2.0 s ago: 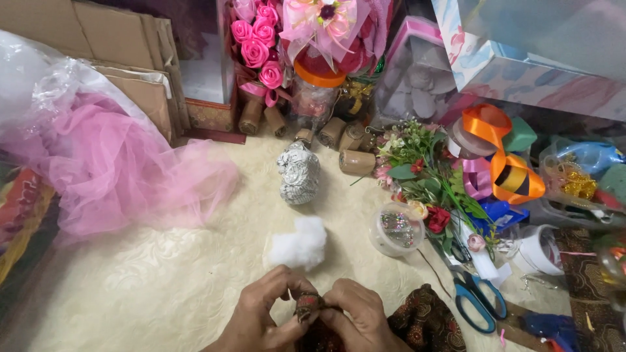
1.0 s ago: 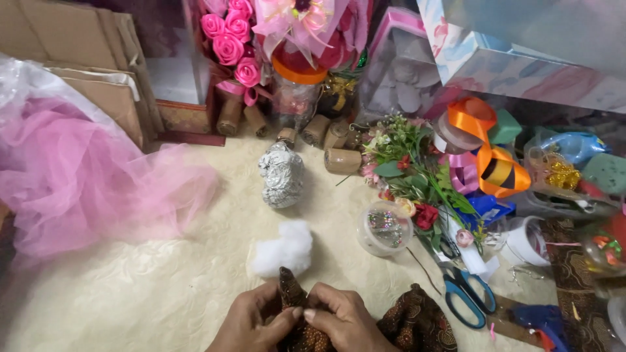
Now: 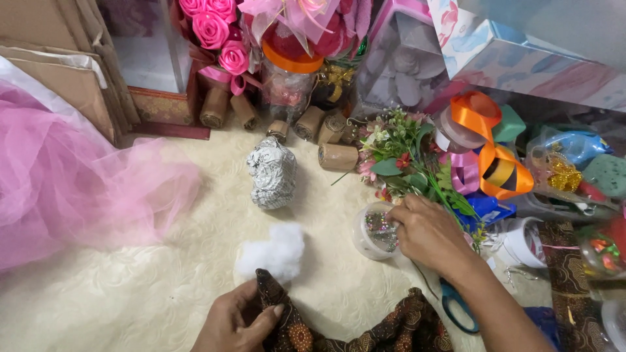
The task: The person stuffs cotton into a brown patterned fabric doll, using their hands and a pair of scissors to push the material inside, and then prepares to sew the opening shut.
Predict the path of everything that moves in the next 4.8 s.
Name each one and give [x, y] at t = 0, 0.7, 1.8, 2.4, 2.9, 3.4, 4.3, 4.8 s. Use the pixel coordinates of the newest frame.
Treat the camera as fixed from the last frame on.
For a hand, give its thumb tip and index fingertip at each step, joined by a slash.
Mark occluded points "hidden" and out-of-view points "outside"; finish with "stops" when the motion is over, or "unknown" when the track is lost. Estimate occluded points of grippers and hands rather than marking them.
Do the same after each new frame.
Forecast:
brown patterned batik fabric: [342, 340] [342, 345] [339, 346] [338, 346] [338, 346] [337, 346] [336, 346] outside
left hand: [282, 305]/[293, 286] [285, 308]/[290, 301] [287, 308]/[294, 297] [284, 308]/[292, 299] stops
right hand: [403, 225]/[390, 221] [399, 224]/[391, 218] [401, 224]/[393, 213] [399, 224]/[394, 211] [379, 223]/[382, 219] [378, 224]/[378, 221] [391, 215]/[389, 218] [355, 278]/[348, 287]

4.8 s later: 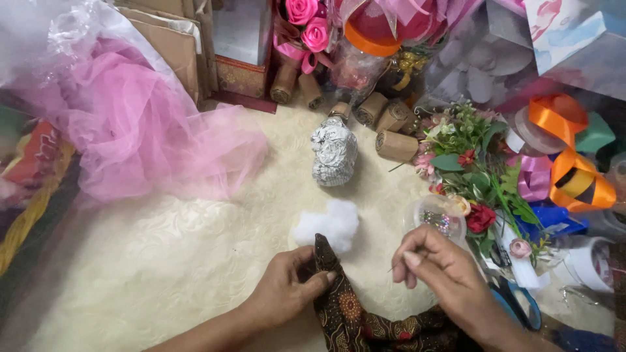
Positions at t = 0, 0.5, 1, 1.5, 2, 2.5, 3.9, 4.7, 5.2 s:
brown patterned batik fabric: [370, 328] [353, 334] [353, 334] [345, 327] [347, 326] [344, 324] [340, 318] stops
sewing pin: [416, 258] [340, 281] [341, 280] [342, 284] [341, 280] [341, 283] hidden hidden hidden
right hand: [407, 258]/[399, 265] [355, 272]/[347, 275] [361, 278]/[348, 273] [357, 284]/[358, 289] [361, 282]/[361, 293] [362, 281]/[362, 289] [362, 302]/[360, 311] [356, 297]/[358, 308] [354, 294]/[356, 309]

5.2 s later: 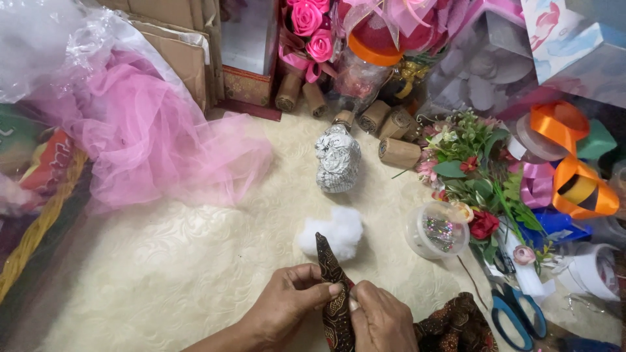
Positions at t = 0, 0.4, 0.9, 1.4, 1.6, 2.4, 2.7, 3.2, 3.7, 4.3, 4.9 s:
brown patterned batik fabric: [340, 323] [338, 322] [337, 320] [341, 322] [340, 323] [342, 325] [341, 325] [343, 325] [342, 332] [335, 337] [337, 328]
left hand: [339, 289]/[342, 285] [334, 275]/[337, 279] [329, 269]/[333, 289] [332, 279]/[337, 288] [334, 282]/[338, 291] [335, 287]/[344, 282] [337, 287]/[341, 288] [345, 293]/[349, 286] [343, 295]/[343, 294] [330, 285]/[321, 293] [326, 269]/[330, 277]
right hand: [356, 299]/[358, 314] [354, 296]/[357, 310] [348, 299]/[351, 314] [353, 304]/[356, 317] [354, 302]/[356, 316] [358, 305]/[362, 319] [358, 302]/[359, 317] [362, 307]/[364, 318] [354, 303]/[358, 317] [341, 299]/[340, 303] [339, 283]/[336, 253]

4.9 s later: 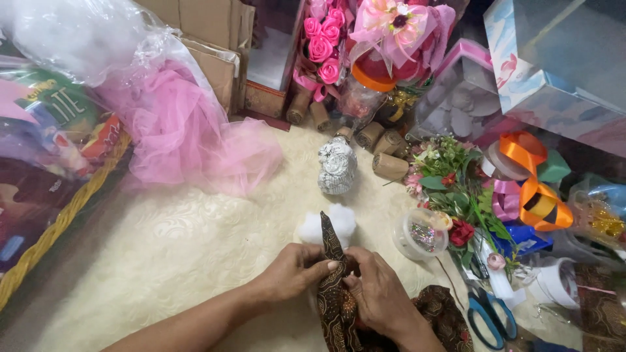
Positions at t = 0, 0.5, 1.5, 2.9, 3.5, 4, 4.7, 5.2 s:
brown patterned batik fabric: [344, 318] [342, 308] [347, 306] [342, 308] [348, 307] [346, 309] [370, 305] [393, 312]
left hand: [337, 264]/[340, 273] [343, 269]/[348, 274] [345, 268]/[343, 275] [338, 270]/[339, 278] [340, 271]/[327, 286] [341, 271]/[336, 283] [357, 265]/[360, 257] [362, 283]/[369, 265]
right hand: [348, 277]/[346, 252] [346, 275]/[339, 255] [356, 277]/[361, 277] [346, 272]/[352, 274] [356, 261]/[343, 272] [346, 268]/[349, 275] [369, 313]/[361, 277] [424, 287]/[421, 279]

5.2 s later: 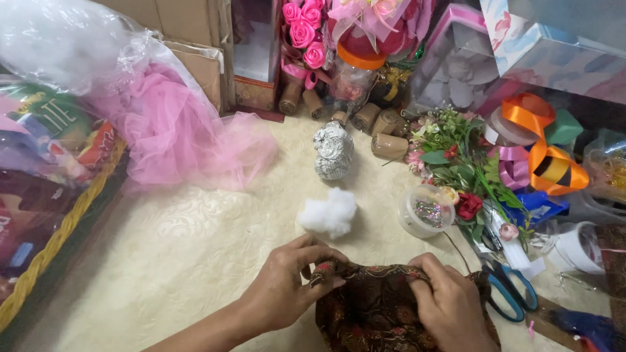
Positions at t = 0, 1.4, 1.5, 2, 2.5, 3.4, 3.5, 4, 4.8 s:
brown patterned batik fabric: [379, 308] [363, 308] [363, 309] [393, 298] [390, 299] [398, 302] [399, 300] stops
white cotton wad: [328, 213] [304, 220] [313, 223] [355, 297] [337, 314] [345, 302] [342, 298] [337, 310] [335, 301]
left hand: [342, 281]/[347, 262] [326, 278]/[327, 270] [323, 275]/[326, 268] [326, 274]/[327, 275] [327, 280]/[332, 279] [329, 281]/[342, 273] [329, 277]/[335, 270] [329, 283]/[340, 278] [323, 272]/[331, 269]
right hand: [415, 279]/[412, 271] [300, 233]/[312, 224] [331, 229]/[331, 224] [367, 307]/[362, 302] [337, 331]/[322, 323] [346, 317]/[339, 305] [344, 309]/[343, 294] [347, 326]/[345, 310] [355, 320]/[351, 322]

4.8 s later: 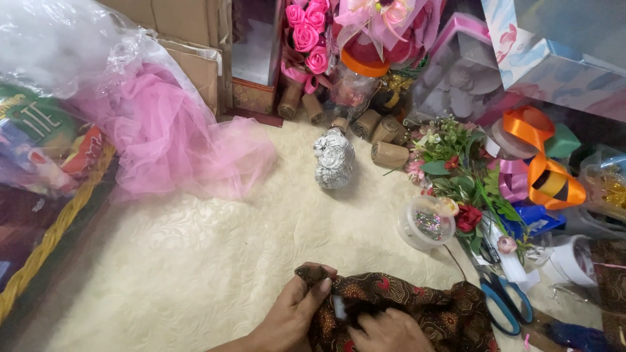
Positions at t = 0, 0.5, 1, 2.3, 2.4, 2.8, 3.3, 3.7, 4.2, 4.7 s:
white cotton wad: [339, 308] [336, 306] [336, 302] [331, 296] [332, 296] [335, 298] [335, 295] [334, 296] [334, 298] [339, 300]
left hand: [328, 279]/[336, 276] [323, 281]/[329, 276] [324, 282]/[331, 276] [321, 279]/[323, 274] [321, 278]/[324, 272] [324, 281]/[329, 274] [323, 277]/[327, 272] [327, 284]/[331, 282] stops
right hand: [358, 327]/[354, 329] [354, 325]/[345, 316] [338, 339]/[337, 302] [349, 330]/[332, 303] [349, 334]/[340, 319] [343, 330]/[332, 304] [365, 314]/[351, 296] [352, 327]/[343, 309] [345, 332]/[349, 336] [347, 325]/[338, 309]

